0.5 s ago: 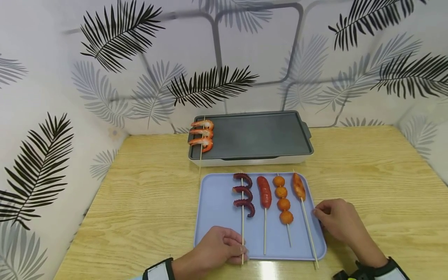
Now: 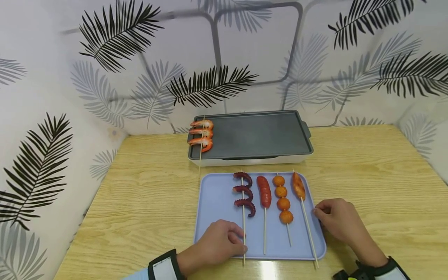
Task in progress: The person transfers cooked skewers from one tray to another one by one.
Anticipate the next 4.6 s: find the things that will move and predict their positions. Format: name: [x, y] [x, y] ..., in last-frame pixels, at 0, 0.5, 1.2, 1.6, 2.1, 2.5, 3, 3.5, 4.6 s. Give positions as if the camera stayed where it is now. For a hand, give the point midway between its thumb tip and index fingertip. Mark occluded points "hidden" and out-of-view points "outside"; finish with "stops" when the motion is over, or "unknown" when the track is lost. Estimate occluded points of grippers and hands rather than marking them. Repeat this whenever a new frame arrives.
orange shrimp skewer: [203, 141] [203, 141] [203, 141] [203, 141] [203, 142] [204, 141] [207, 150] [217, 179] [217, 205]
left hand: [246, 236] [244, 235] [198, 171] [203, 164] [204, 163] [205, 163] [206, 179] [214, 212] [220, 235]

